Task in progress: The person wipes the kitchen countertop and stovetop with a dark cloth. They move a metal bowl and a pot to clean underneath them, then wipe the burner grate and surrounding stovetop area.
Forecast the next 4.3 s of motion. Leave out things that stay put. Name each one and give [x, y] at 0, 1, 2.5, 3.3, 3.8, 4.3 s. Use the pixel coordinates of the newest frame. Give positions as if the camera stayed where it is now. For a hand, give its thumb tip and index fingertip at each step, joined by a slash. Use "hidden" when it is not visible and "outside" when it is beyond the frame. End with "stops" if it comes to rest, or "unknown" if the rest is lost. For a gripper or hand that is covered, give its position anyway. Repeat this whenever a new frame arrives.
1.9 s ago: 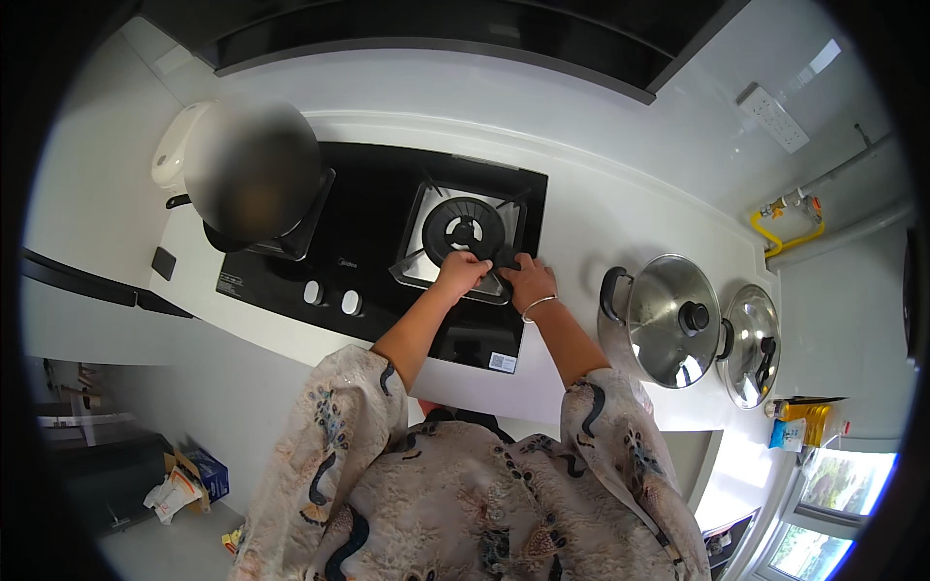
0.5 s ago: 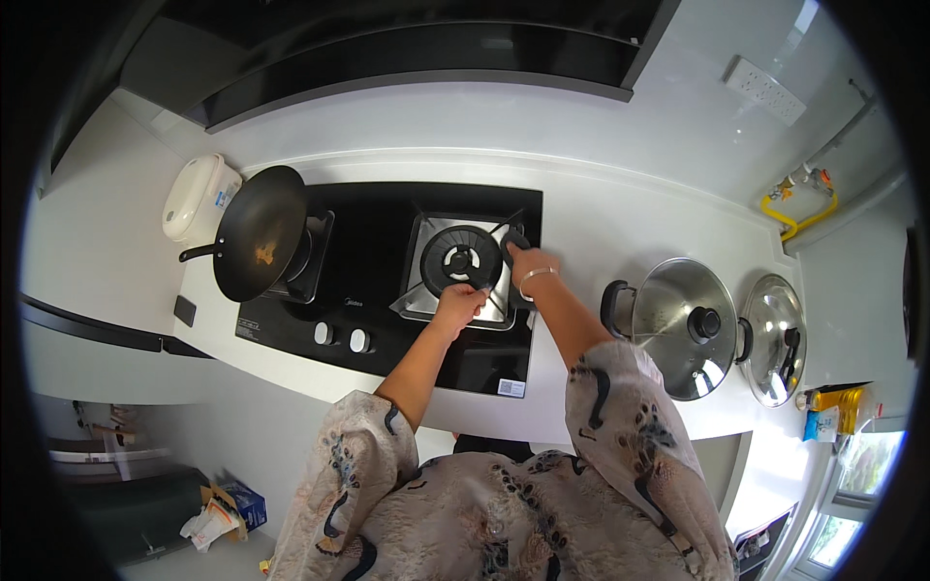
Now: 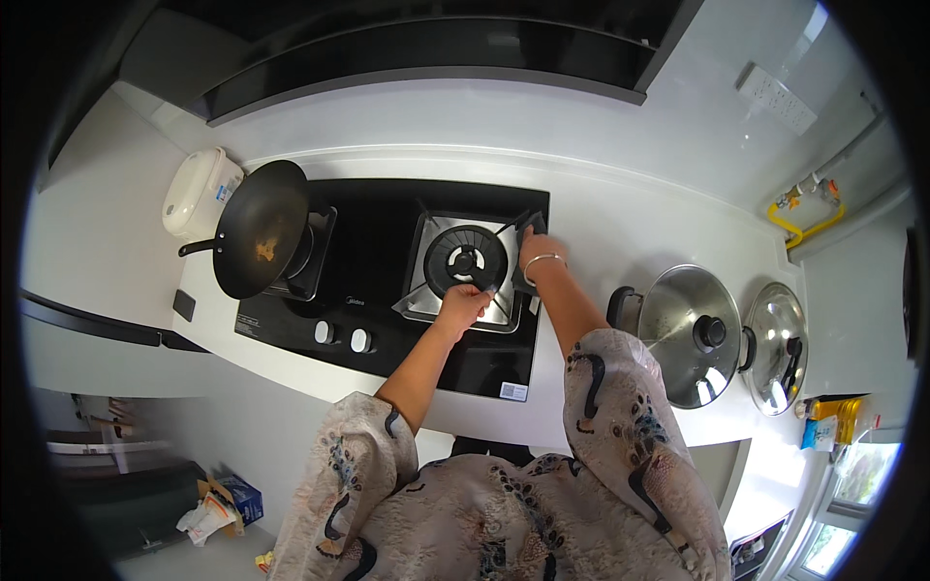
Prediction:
dark grey cleaning cloth: [532, 232] [487, 204] [513, 242] [514, 287] [498, 239] [489, 237]
right hand: [529, 242]/[534, 231] [498, 192]/[472, 200] [514, 258]/[498, 235] [522, 293]/[510, 269] [491, 226]/[498, 219] [491, 196]/[491, 178]

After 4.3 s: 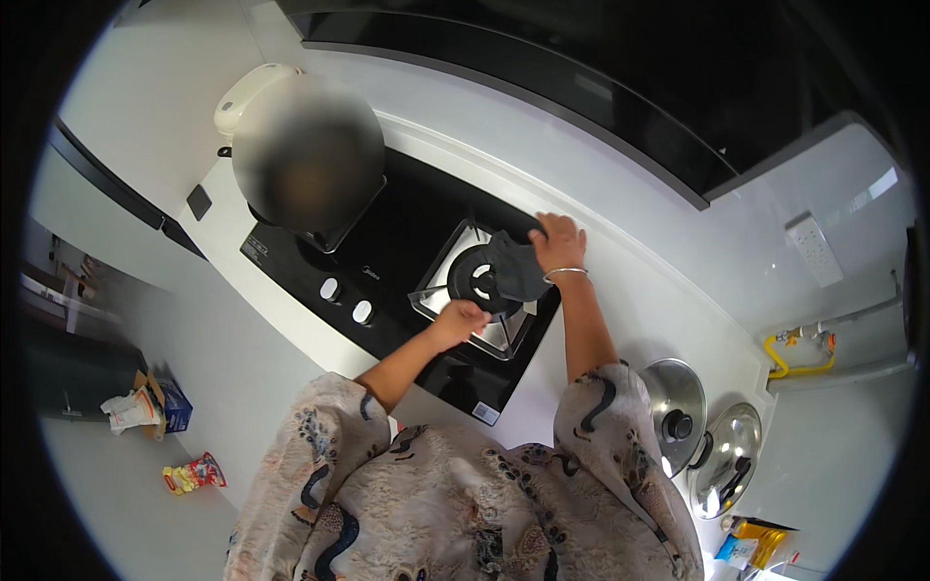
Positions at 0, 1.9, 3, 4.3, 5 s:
dark grey cleaning cloth: [516, 267] [466, 232] [448, 297] [512, 278] [460, 237]
left hand: [490, 318]/[483, 326] [444, 235]/[445, 231] [468, 321]/[463, 296] [496, 297]/[500, 293] [448, 248]/[453, 242]
right hand: [533, 232]/[539, 216] [511, 341]/[511, 331] stops

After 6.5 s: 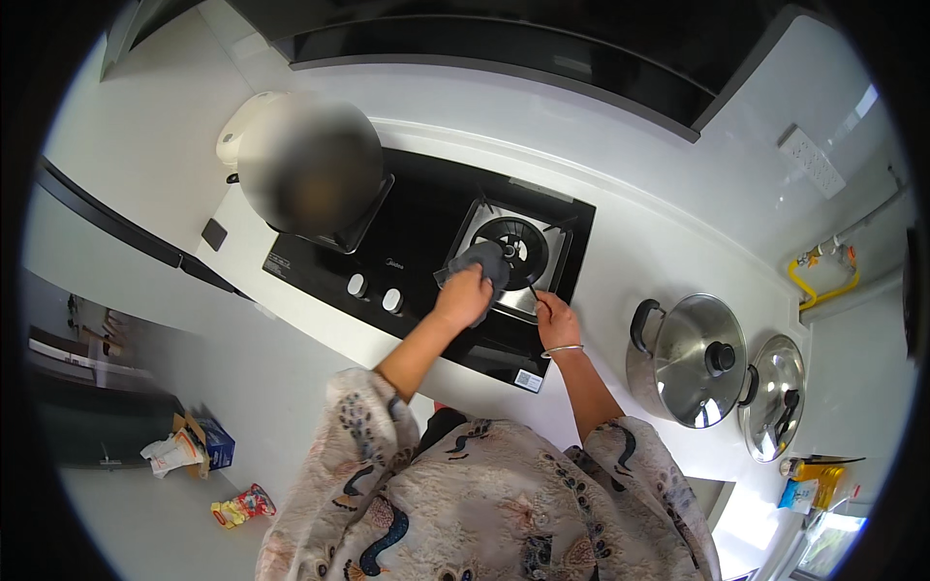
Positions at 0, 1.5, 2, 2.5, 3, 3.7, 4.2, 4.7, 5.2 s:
dark grey cleaning cloth: [481, 272] [464, 341] [464, 341] [464, 341] [464, 341] [464, 341] [472, 341] [473, 348] [479, 369]
left hand: [486, 278]/[477, 278] [502, 256]/[504, 240] [505, 256]/[506, 245] [506, 258]/[507, 248] [509, 257]/[507, 241] [508, 256]/[511, 240] [481, 331]/[480, 315] [466, 374]/[474, 345] [465, 349]/[483, 335]
right hand: [542, 303]/[541, 294] [546, 308]/[544, 298] [544, 307]/[543, 299] [544, 307]/[541, 298] [541, 306]/[540, 297] [541, 305]/[539, 296] [545, 302]/[544, 293] [565, 304]/[567, 297] [508, 371]/[508, 372]

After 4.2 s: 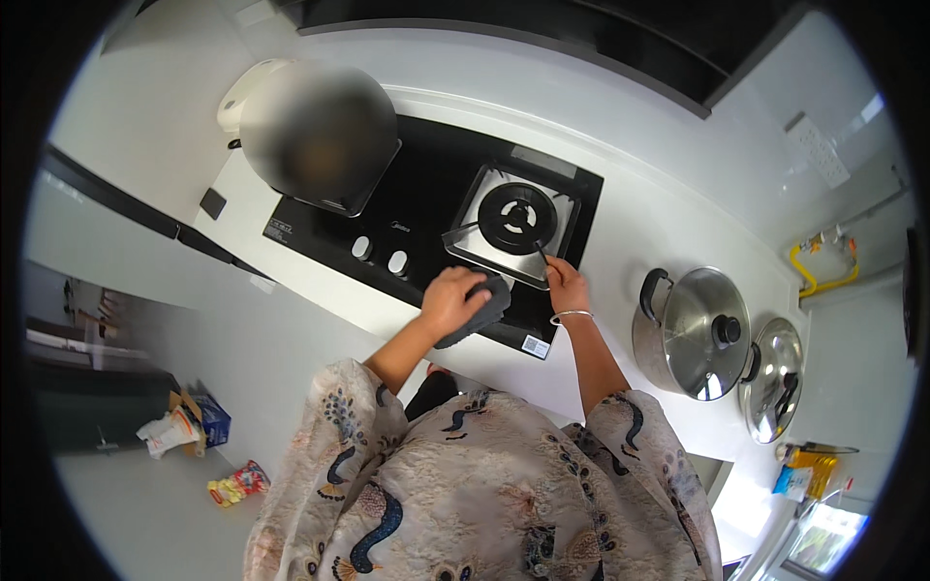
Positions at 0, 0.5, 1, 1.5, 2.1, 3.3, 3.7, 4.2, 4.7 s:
dark grey cleaning cloth: [477, 306] [481, 313] [490, 334] [499, 310] [486, 352] [329, 278] stops
left hand: [486, 296]/[484, 280] [469, 341]/[479, 311] [471, 313]/[488, 299] [479, 327]/[491, 298] [463, 386]/[475, 358] [297, 296]/[301, 278] [294, 288]/[301, 271] [292, 287]/[297, 266] [261, 156]/[265, 137]
right hand: [549, 269]/[548, 259] [568, 271]/[570, 264] [513, 337]/[512, 338] [508, 331]/[519, 305] [484, 397]/[492, 366] [326, 309]/[323, 278] [324, 310]/[320, 278] [316, 297]/[316, 276] [415, 150]/[426, 143]

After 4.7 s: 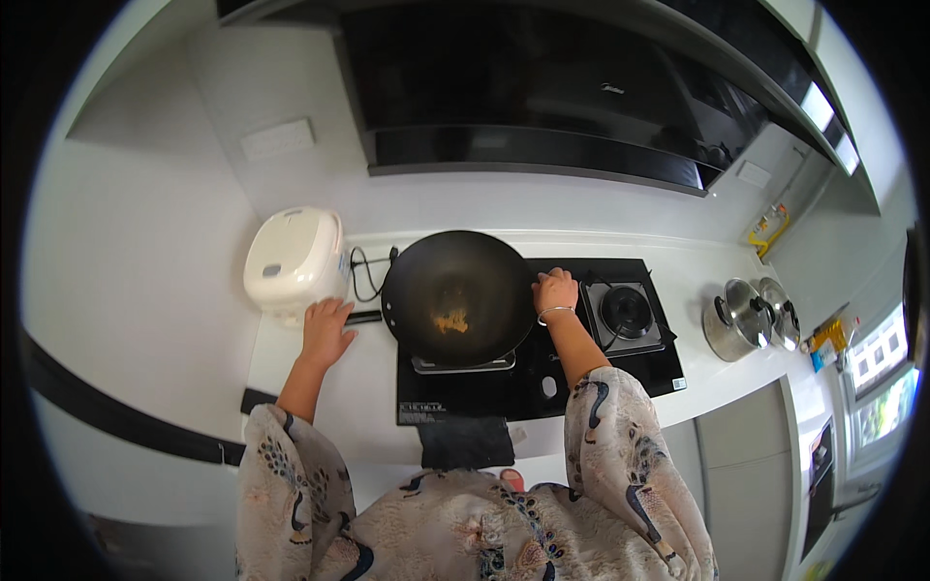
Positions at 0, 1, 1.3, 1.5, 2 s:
black wok with long handle: [459, 298] [648, 292] [652, 289] [643, 285] [643, 290]
left hand: [353, 332]/[351, 307] [554, 307]/[550, 288] [577, 315]/[572, 298] [569, 309]/[564, 293] [566, 316]/[565, 295]
right hand: [537, 287]/[542, 278] [696, 289]/[693, 285] [694, 282]/[691, 279] [683, 278]/[681, 275] [687, 287]/[688, 280]

